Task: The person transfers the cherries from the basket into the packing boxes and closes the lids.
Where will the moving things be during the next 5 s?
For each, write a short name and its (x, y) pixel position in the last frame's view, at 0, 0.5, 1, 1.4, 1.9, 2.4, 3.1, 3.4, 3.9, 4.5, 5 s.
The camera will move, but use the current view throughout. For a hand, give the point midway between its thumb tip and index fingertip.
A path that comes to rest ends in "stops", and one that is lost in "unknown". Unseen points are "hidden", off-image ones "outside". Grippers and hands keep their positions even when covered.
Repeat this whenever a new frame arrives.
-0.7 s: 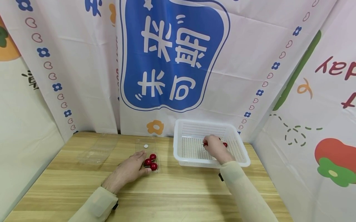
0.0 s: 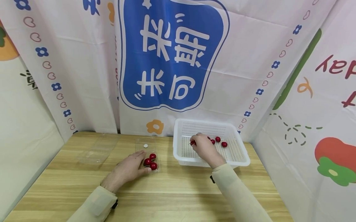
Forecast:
clear plastic clamshell box with round sticker: (147, 158) (148, 157) (148, 158) (147, 158) (147, 158) (147, 158) (145, 157) (144, 158) (144, 158) (144, 162) (141, 164)
red cherry: (193, 143) (190, 143) (187, 143) (183, 143) (174, 144) (163, 150) (150, 160) (149, 162) (147, 169) (142, 173) (139, 176)
right hand: (187, 144) (184, 144) (181, 145) (176, 144) (168, 145) (157, 150) (144, 159) (142, 163) (144, 164) (146, 165) (148, 170)

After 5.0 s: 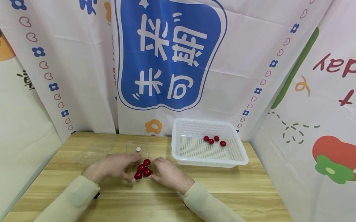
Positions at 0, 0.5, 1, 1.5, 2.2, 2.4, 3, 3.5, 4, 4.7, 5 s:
left hand: (135, 167) (135, 149) (131, 143) (130, 143) (131, 140) (133, 144) (136, 151) (140, 160) (141, 168) (140, 171) (140, 171)

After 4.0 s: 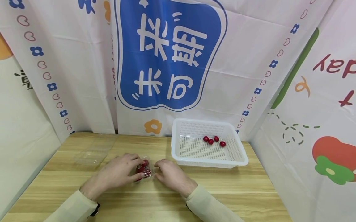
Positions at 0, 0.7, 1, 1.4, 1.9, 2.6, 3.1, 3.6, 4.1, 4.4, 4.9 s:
red cherry: hidden hidden hidden hidden hidden (140, 175) (138, 172) (138, 169) stops
left hand: (141, 169) (139, 172) (140, 172) (140, 172) (139, 170) (131, 167) (127, 165) (126, 162) (126, 162) (127, 163) (131, 165)
right hand: (151, 170) (148, 169) (147, 168) (147, 168) (147, 167) (148, 163) stops

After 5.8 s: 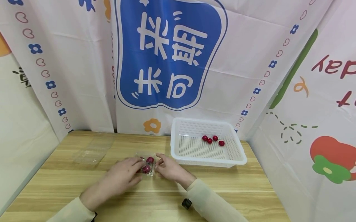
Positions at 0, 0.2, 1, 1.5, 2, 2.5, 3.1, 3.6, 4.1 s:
clear plastic clamshell box with round sticker: (143, 165) (143, 164) (136, 154) (131, 146) (129, 141) stops
clear plastic clamshell box: (95, 150) (95, 150) (95, 150) (95, 150) (95, 150) (95, 150) (96, 149) (97, 149) (102, 147)
left hand: (140, 170) (144, 175) (139, 163) (133, 154) (130, 149) (118, 148) (97, 158) (91, 160) (98, 159)
right hand: (151, 161) (150, 163) (148, 165) (147, 166) (147, 166) (147, 166) (144, 170) stops

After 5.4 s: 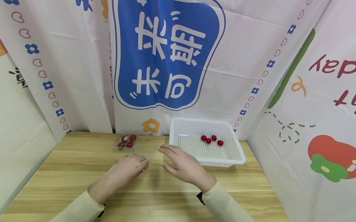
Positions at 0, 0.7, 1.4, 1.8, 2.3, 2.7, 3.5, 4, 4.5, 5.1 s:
clear plastic clamshell box: (141, 158) (148, 160) (149, 161) (149, 161) (149, 162) (149, 162) (149, 162) hidden hidden hidden
red cherry: (209, 141) (209, 141) (209, 141) (209, 141) (208, 141) (208, 141) (209, 145) (208, 145) (203, 142) (193, 140)
left hand: (139, 170) (148, 163) (144, 169) (144, 169) unknown
right hand: (155, 156) (167, 151) (177, 147) (187, 143) (197, 140) (200, 140) (202, 146) (201, 147) (196, 143) (186, 142)

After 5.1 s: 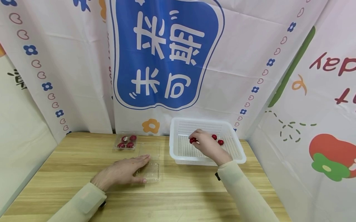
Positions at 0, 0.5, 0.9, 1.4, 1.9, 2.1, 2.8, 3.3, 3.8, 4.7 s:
red cherry: (193, 140) (183, 141) (175, 144) (164, 151) (157, 159) (155, 162) (153, 170) stops
right hand: (186, 142) (176, 142) (168, 145) (157, 152) (150, 159) (148, 163) (148, 170) (148, 168) (152, 155) (173, 143)

